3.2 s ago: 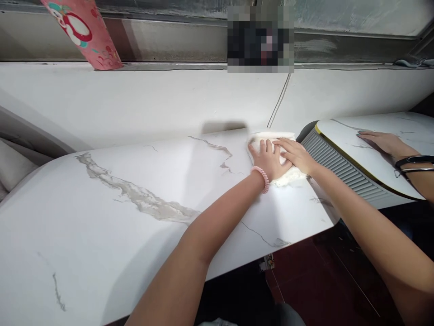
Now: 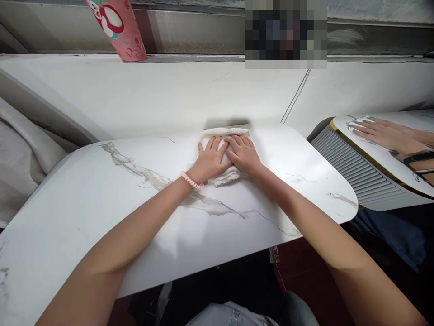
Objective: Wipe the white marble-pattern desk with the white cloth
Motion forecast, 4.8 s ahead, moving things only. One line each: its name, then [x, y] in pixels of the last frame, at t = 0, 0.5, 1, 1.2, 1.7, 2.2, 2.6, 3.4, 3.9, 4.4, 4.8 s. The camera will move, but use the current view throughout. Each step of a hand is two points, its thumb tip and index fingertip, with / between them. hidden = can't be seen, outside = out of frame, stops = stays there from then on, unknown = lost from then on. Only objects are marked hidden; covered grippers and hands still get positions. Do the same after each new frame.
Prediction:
white cloth: [226, 156] [231, 185] [232, 220] [226, 228] [206, 206] [191, 159] [179, 145] [174, 162] [141, 241] [102, 233] [124, 175]
left hand: [233, 159]/[229, 142] [245, 193]/[237, 166] [247, 234]/[241, 194] [240, 245]/[234, 201] [214, 217]/[211, 183] [194, 163]/[196, 146] [182, 146]/[185, 132] [177, 166]/[178, 150] [147, 249]/[146, 212] [103, 239]/[106, 204] [121, 180]/[131, 159]
right hand: [229, 151]/[224, 141] [233, 182]/[231, 163] [234, 217]/[232, 190] [227, 224]/[224, 197] [205, 202]/[203, 180] [190, 154]/[189, 144] [179, 138]/[178, 132] [174, 158]/[172, 147] [136, 238]/[136, 210] [87, 229]/[96, 205] [116, 170]/[124, 158]

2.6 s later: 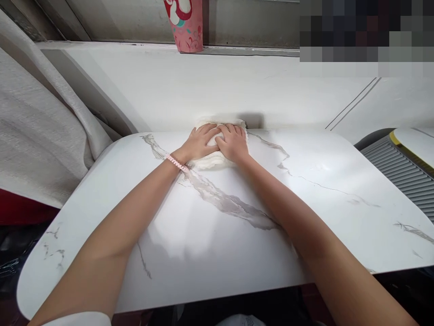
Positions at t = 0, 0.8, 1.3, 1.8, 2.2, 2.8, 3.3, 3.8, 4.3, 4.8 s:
white cloth: [217, 144] [213, 162] [187, 245] [148, 229] [165, 169] [171, 149] [148, 146] [121, 182] [115, 290] [176, 220]
left hand: [221, 145]/[224, 131] [218, 167]/[217, 149] [191, 254]/[191, 214] [147, 235]/[151, 199] [164, 175]/[171, 154] [169, 150]/[174, 135] [145, 149]/[152, 133] [117, 191]/[124, 164] [124, 297]/[118, 251] [181, 237]/[182, 197]
right hand: [219, 137]/[217, 130] [215, 157]/[212, 146] [184, 243]/[182, 211] [137, 225]/[144, 199] [160, 164]/[166, 152] [166, 142]/[170, 134] [142, 141]/[147, 132] [111, 180]/[117, 163] [103, 297]/[104, 250] [174, 225]/[175, 193]

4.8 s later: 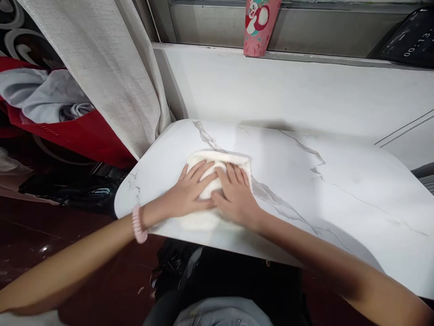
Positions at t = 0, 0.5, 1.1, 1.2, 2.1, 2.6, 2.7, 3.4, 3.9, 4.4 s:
white cloth: [215, 188] [237, 138] [253, 153] [253, 163] [307, 205] [290, 156] [289, 152] [296, 150] [312, 182] [358, 243]
left hand: [218, 202]/[222, 173] [239, 139]/[241, 128] [258, 158]/[258, 143] [261, 168]/[260, 150] [326, 219]/[315, 188] [298, 160]/[296, 145] [297, 154]/[295, 142] [307, 150]/[302, 139] [332, 185]/[319, 165] [393, 264]/[363, 217]
right hand: [214, 191]/[216, 169] [239, 134]/[236, 126] [257, 152]/[254, 140] [260, 160]/[255, 147] [315, 205]/[307, 181] [296, 153]/[291, 142] [296, 148]/[291, 138] [306, 145]/[298, 136] [326, 177]/[315, 162] [372, 245]/[363, 213]

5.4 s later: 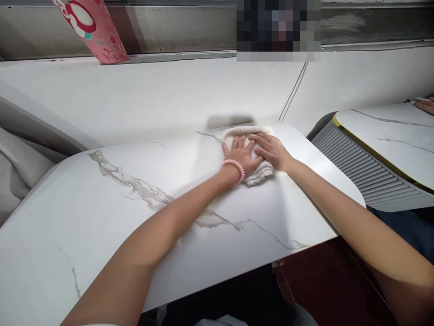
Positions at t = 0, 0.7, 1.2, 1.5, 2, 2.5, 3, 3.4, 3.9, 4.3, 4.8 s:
white cloth: [251, 155] [253, 135] [279, 155] [300, 192] [325, 199] [297, 157] [285, 138] [279, 133] [277, 133] [265, 136] [268, 152]
left hand: [263, 154]/[254, 140] [261, 132]/[254, 123] [292, 155]/[280, 140] [321, 196]/[299, 171] [352, 202]/[327, 172] [311, 154]/[297, 139] [296, 133]/[287, 124] [287, 125]/[280, 119] [286, 129]/[279, 121] [272, 131]/[266, 123] [279, 149]/[269, 137]
right hand: [255, 148]/[248, 139] [256, 128]/[249, 123] [283, 149]/[274, 139] [306, 187]/[292, 171] [332, 192]/[319, 174] [301, 151]/[291, 141] [289, 131]/[281, 125] [283, 125]/[274, 119] [282, 126]/[274, 121] [268, 128]/[261, 122] [274, 144]/[265, 136]

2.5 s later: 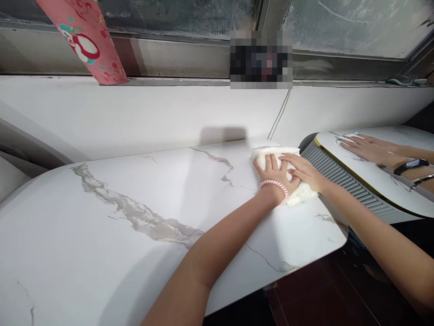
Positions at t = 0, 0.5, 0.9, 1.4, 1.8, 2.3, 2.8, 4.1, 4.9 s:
white cloth: [285, 175] [273, 157] [268, 151] [266, 151] [255, 154] [258, 170] [270, 206] [229, 201] [218, 161]
left hand: [296, 173]/[284, 159] [283, 153]/[274, 144] [274, 145]/[269, 139] [274, 149]/[268, 141] [262, 150]/[256, 142] [268, 167]/[259, 155] [287, 208]/[270, 183] [242, 205]/[235, 181] [224, 161]/[221, 149]
right hand: [288, 170]/[278, 160] [277, 151]/[269, 144] [271, 144]/[264, 139] [270, 146]/[263, 140] [258, 147]/[251, 141] [263, 163]/[255, 154] [276, 201]/[265, 183] [234, 197]/[228, 180] [220, 156]/[215, 148]

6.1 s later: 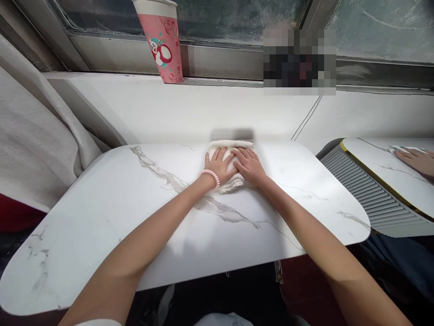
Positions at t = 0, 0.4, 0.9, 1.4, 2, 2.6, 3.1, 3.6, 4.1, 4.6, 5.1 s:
white cloth: [231, 166] [238, 189] [240, 220] [228, 242] [217, 240] [209, 240] [204, 227] [199, 187] [199, 156] [187, 158] [178, 209]
left hand: [239, 167]/[234, 154] [246, 193]/[241, 174] unknown
right hand: [235, 162]/[231, 153] [242, 185]/[237, 172] [246, 217]/[240, 194] [233, 237]/[227, 209] [221, 233]/[216, 206] [218, 221]/[206, 211] [206, 220]/[201, 206] [201, 179]/[196, 171] [200, 147]/[197, 140] [185, 150]/[182, 145] [173, 201]/[175, 185]

